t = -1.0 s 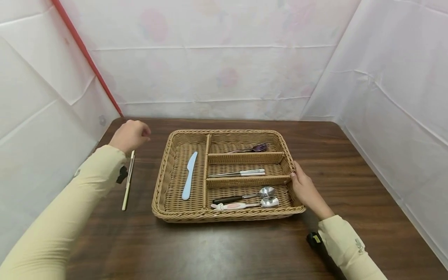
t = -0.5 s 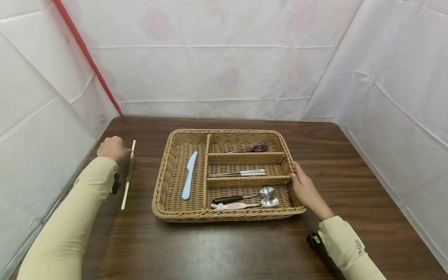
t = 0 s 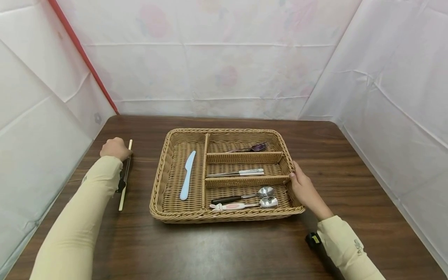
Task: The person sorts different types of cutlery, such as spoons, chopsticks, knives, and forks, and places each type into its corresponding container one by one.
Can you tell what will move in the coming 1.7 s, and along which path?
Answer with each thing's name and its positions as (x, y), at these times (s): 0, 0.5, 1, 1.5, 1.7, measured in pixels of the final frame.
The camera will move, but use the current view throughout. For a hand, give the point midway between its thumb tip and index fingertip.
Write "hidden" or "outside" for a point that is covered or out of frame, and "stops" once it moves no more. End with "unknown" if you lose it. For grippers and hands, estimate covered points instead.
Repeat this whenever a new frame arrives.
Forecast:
metal chopstick with cream handle: (127, 161) (126, 159) (126, 148) (152, 142) (163, 140)
left hand: (119, 152) (118, 152) (123, 145) (150, 138) (162, 137)

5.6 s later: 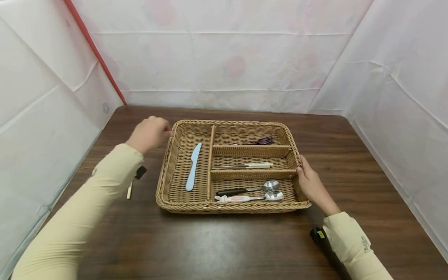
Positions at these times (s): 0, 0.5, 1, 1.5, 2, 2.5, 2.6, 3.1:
metal chopstick with cream handle: (133, 173) (133, 173) (130, 173) (130, 171) (137, 154) (166, 138) (174, 138) (208, 139)
left hand: (165, 134) (126, 162) (122, 169) (125, 168) (132, 155) (162, 136) (169, 135) (202, 136)

